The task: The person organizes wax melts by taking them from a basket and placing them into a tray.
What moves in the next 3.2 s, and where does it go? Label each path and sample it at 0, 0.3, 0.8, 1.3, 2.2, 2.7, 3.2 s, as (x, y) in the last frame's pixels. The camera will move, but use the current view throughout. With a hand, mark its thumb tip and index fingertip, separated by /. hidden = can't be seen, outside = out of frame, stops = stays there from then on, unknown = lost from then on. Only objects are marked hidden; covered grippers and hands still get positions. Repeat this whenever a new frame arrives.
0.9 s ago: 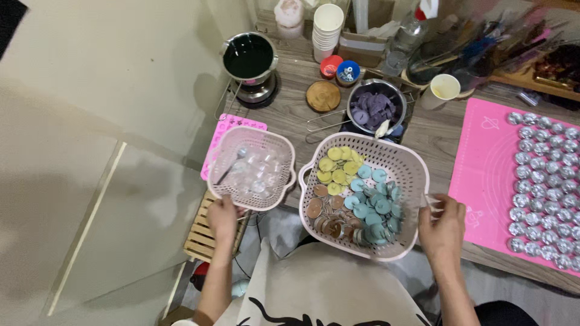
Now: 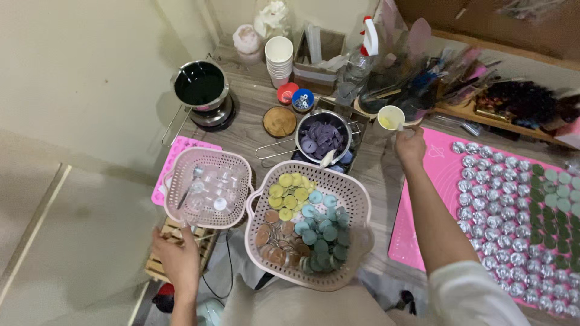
white paper cup with yellow wax: (391, 119) (389, 118) (377, 176) (367, 161) stops
yellow wax melt disc: hidden hidden hidden (271, 189) (305, 181) (307, 179) (308, 185)
left hand: (185, 225)/(153, 226) (241, 239)/(221, 225) (283, 198)/(271, 182) (284, 188)/(274, 180) (300, 183)/(309, 176) (301, 178)/(308, 184) (293, 171)/(309, 188)
right hand: (400, 127)/(415, 124) (393, 122)/(397, 125) (382, 178)/(382, 183) (368, 182)/(375, 176) (314, 185)/(312, 180) (316, 182)/(313, 195) (320, 184)/(316, 193)

